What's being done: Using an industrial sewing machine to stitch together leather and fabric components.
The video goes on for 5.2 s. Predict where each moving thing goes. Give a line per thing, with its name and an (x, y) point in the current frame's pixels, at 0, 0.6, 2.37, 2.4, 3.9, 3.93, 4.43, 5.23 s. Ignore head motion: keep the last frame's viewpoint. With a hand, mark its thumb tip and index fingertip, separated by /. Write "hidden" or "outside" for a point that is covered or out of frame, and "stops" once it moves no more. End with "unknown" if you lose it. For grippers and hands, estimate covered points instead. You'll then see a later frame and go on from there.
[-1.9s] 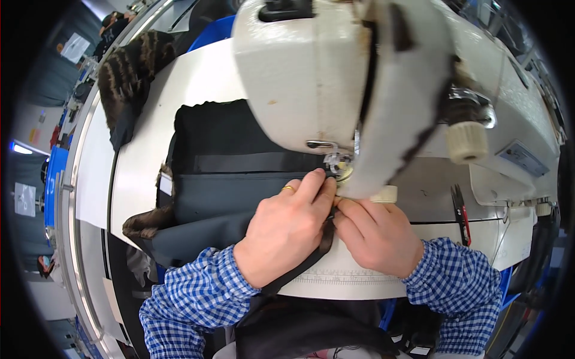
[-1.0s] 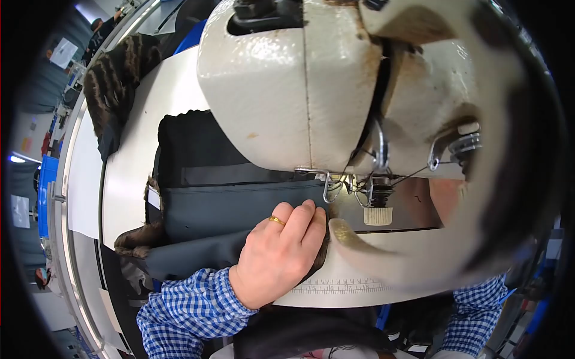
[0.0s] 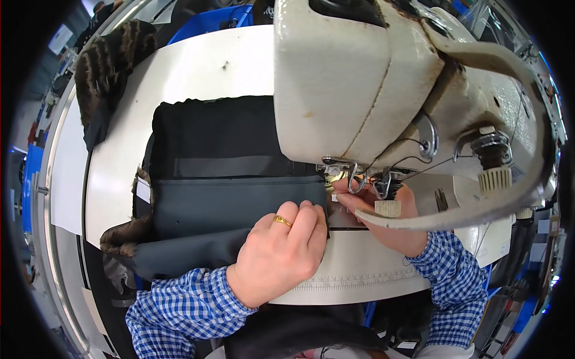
dark fur-lined fabric hat: (218, 188) (222, 189) (213, 193) (208, 189) (189, 206) (190, 206) (188, 192) (186, 213)
left hand: (303, 230)/(317, 207) (308, 234)/(318, 215) (300, 219)/(311, 192) (296, 214)/(306, 189) (295, 210)/(310, 187) (295, 209)/(311, 186) (285, 216)/(296, 197) (281, 197)/(289, 183)
right hand: (347, 203)/(337, 191) (338, 205)/(328, 194) (366, 209)/(362, 185) (353, 218)/(348, 193) (317, 233)/(316, 212) (317, 233)/(316, 212) (321, 238)/(321, 213) (316, 234)/(318, 216)

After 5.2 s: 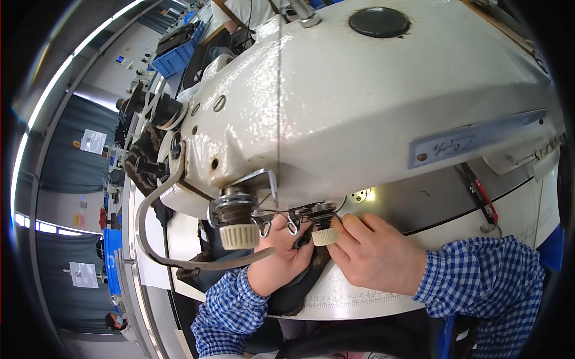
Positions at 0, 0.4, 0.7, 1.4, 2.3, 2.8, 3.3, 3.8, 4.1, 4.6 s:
dark fur-lined fabric hat: (235, 258) (221, 253) (236, 250) (216, 259) (255, 225) (281, 234) (281, 229) (249, 223) (243, 235) (236, 237)
left hand: (314, 227)/(317, 214) (305, 225)/(308, 214) (299, 223)/(298, 218) (314, 239)/(320, 214) (326, 267)/(323, 249) (318, 179)/(314, 165) (322, 161)/(318, 152) (314, 263)/(318, 231) (322, 241)/(319, 222) (322, 238)/(323, 218)
right hand: (349, 253)/(346, 237) (343, 252)/(342, 234) (340, 257)/(340, 242) (346, 258)/(344, 242) (368, 244)/(349, 230) (365, 242)/(357, 232) (366, 236)/(358, 227) (360, 239)/(344, 222) (372, 223)/(358, 200) (360, 234)/(345, 215)

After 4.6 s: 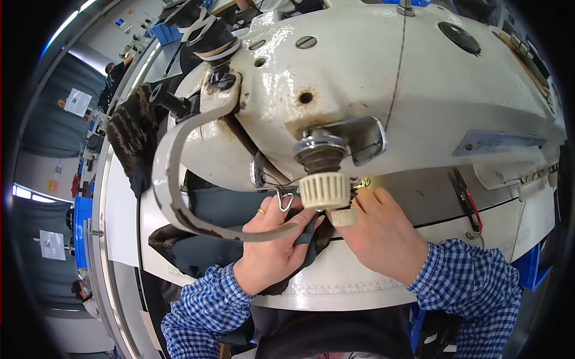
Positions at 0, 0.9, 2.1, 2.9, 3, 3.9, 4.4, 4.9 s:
dark fur-lined fabric hat: (220, 215) (214, 242) (239, 206) (235, 205) (235, 204) (234, 207) (236, 217) (235, 214)
left hand: (311, 226)/(315, 205) (295, 233)/(313, 210) (318, 229)/(327, 205) (318, 225)/(332, 198) (320, 223)/(334, 197) (310, 227)/(329, 201) (313, 213)/(329, 190) (314, 218)/(335, 188)
right hand: (350, 226)/(337, 205) (338, 256)/(329, 229) (349, 236)/(346, 225) (352, 242)/(342, 222) (353, 239)/(343, 219) (350, 238)/(344, 224) (339, 235)/(339, 216) (343, 232)/(341, 215)

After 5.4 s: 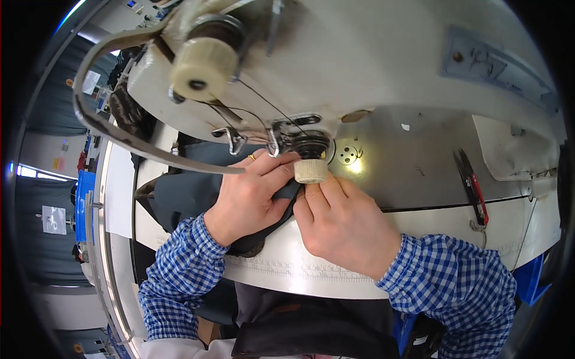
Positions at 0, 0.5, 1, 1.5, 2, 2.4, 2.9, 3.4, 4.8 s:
dark fur-lined fabric hat: (202, 184) (219, 177) (219, 179) (193, 189) (209, 197) (183, 255) (211, 275) (306, 254) (492, 319)
left hand: (288, 184)/(305, 163) (288, 227)/(299, 194) (287, 229)/(296, 194) (233, 231)/(227, 214) (210, 231)/(197, 217) (223, 225)/(176, 220) (273, 199)/(239, 197) (171, 234)/(130, 191) (372, 308)/(387, 314)
right hand: (315, 215)/(316, 194) (322, 235)/(315, 215) (318, 233)/(311, 218) (299, 247)/(283, 207) (261, 194)/(257, 153) (222, 301)/(226, 291) (232, 317)/(223, 308) (306, 234)/(299, 171) (465, 328)/(465, 313)

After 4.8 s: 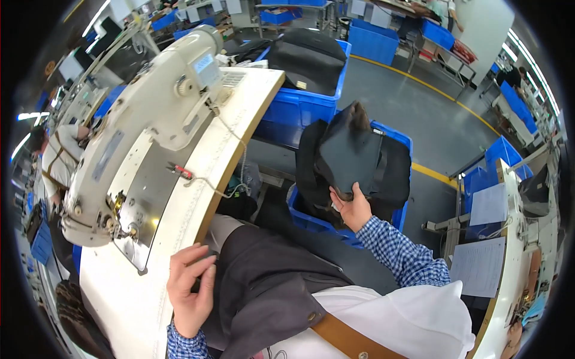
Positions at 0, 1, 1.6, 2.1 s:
dark fur-lined fabric hat: (349, 151) (341, 157) (326, 174) (328, 162)
left hand: (211, 269)/(212, 260) (216, 287)/(214, 280) (232, 290)/(230, 283) (199, 305)/(203, 299)
right hand: (356, 180)/(344, 181) (350, 152)/(363, 122) (329, 191)/(339, 164) (398, 143)/(394, 127)

